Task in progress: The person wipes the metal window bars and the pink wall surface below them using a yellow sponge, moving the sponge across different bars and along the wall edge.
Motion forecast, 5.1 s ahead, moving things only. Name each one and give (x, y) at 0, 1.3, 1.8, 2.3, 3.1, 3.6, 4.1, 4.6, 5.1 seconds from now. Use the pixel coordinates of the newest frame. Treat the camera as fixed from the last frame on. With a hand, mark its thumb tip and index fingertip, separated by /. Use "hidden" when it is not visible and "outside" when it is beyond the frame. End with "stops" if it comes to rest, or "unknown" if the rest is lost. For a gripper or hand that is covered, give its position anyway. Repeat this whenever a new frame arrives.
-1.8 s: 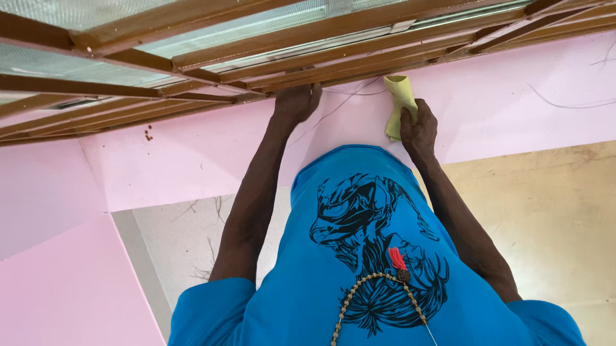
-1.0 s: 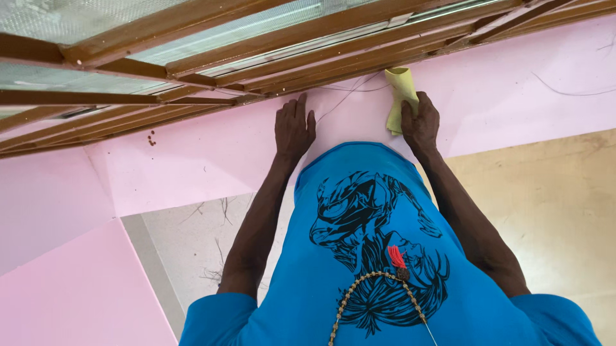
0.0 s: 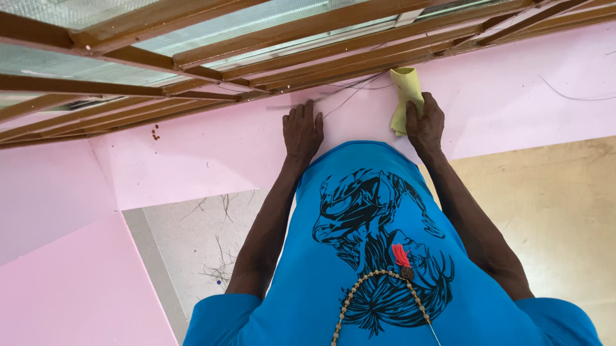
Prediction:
yellow sponge cloth: (405, 98) (437, 59) (319, 117) (411, 96) (294, 142) (335, 72) (193, 90) (243, 91) (170, 116)
long thin dry twig: (345, 92) (294, 119) (294, 119) (277, 121) (233, 203) stops
left hand: (320, 113)/(308, 97) (244, 278)/(234, 276) (249, 150)/(229, 140) (255, 121)/(227, 101) (209, 202)/(189, 211) (209, 141)/(183, 145) (220, 148)/(196, 149) (223, 147)/(199, 148) (232, 153)/(209, 152)
right hand: (410, 102)/(415, 100) (443, 86)/(449, 64) (354, 111)/(344, 101) (436, 110)/(422, 90) (318, 140)/(309, 125) (353, 86)/(353, 79) (215, 84)/(196, 73) (244, 84)/(226, 71) (189, 105)/(147, 112)

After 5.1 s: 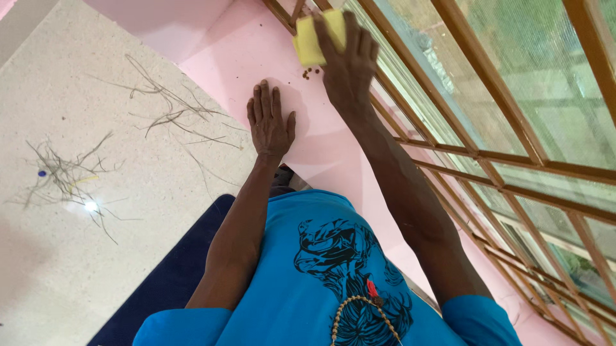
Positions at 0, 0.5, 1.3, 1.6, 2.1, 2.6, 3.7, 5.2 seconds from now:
yellow sponge cloth: (316, 38) (320, 61) (323, 119) (311, 84) (295, 75) (365, 166) (396, 147) (460, 217)
left hand: (292, 110)/(273, 86) (295, 111)/(279, 87) (277, 104)/(259, 80) (280, 107)/(263, 82) (278, 104)/(260, 79) (280, 94)/(260, 68) (274, 82)/(252, 53) (413, 166)/(433, 150)
right hand: (332, 50)/(319, 17) (326, 68)/(311, 57) (331, 124)/(319, 110) (324, 98)/(311, 72) (309, 78)/(297, 60) (374, 168)/(369, 150) (401, 162)/(412, 148) (456, 223)/(470, 217)

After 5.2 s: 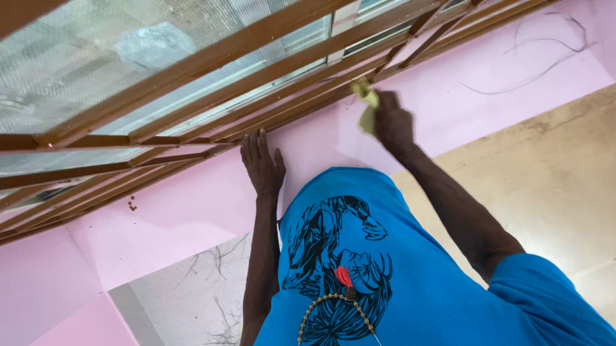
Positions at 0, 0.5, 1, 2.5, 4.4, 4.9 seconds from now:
yellow sponge cloth: (367, 104) (279, 139) (354, 76) (389, 76) hidden (498, 19)
left hand: (276, 148)/(261, 129) (278, 153)/(265, 128) (284, 152)/(264, 126) (322, 126)/(308, 88) (316, 133)/(301, 99) (314, 132)/(300, 99)
right hand: (374, 109)/(372, 90) (298, 141)/(288, 125) (369, 103)/(366, 70) (406, 78)/(413, 54) unknown

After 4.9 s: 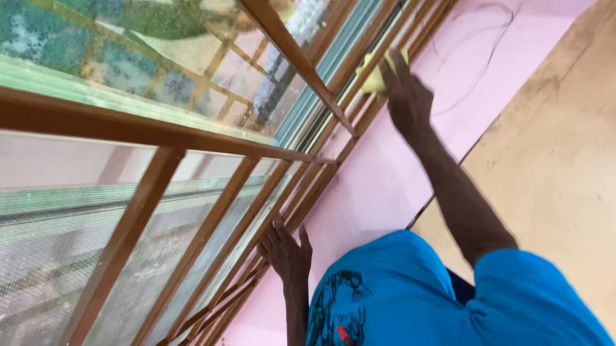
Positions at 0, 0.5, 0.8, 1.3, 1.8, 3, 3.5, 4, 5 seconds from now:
yellow sponge cloth: (377, 72) (434, 15) (365, 109) (376, 100) (429, 20) hidden (437, 56) hidden hidden
left hand: (302, 227)/(274, 213) (301, 227)/(274, 214) (301, 227)/(275, 213) (303, 229)/(275, 215) (301, 228)/(275, 216) (301, 232)/(274, 227) (293, 232)/(268, 228) (291, 233)/(265, 230) (298, 237)/(269, 223)
right hand: (389, 79)/(383, 60) (443, 11)/(447, 3) (371, 122)/(360, 104) (389, 104)/(375, 92) (421, 32)/(426, 16) (445, 30)/(438, 27) (457, 65)/(452, 51) (479, 35)/(472, 28) unknown

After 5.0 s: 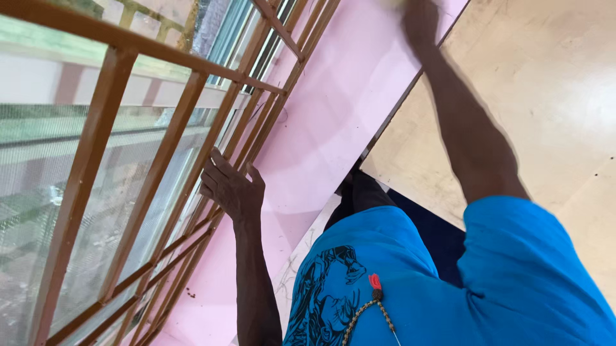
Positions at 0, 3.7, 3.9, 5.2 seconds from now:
left hand: (248, 164)/(212, 148) (238, 168)/(229, 167) (236, 169)/(225, 166) (242, 170)/(230, 165)

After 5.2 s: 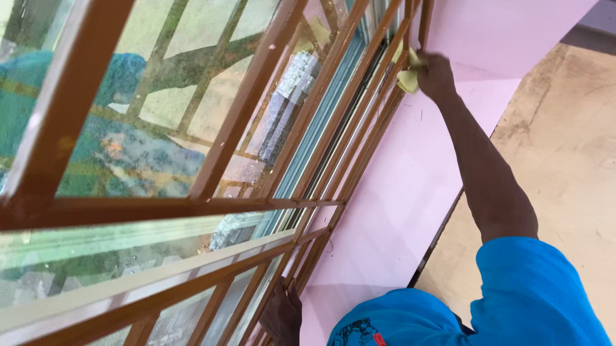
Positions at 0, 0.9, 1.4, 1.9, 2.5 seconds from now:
yellow sponge cloth: (408, 71) hidden hidden hidden (59, 17)
left hand: (292, 282)/(281, 277) (298, 273)/(289, 272) (296, 268)/(286, 264) (295, 255)/(284, 254) (298, 257)/(292, 262)

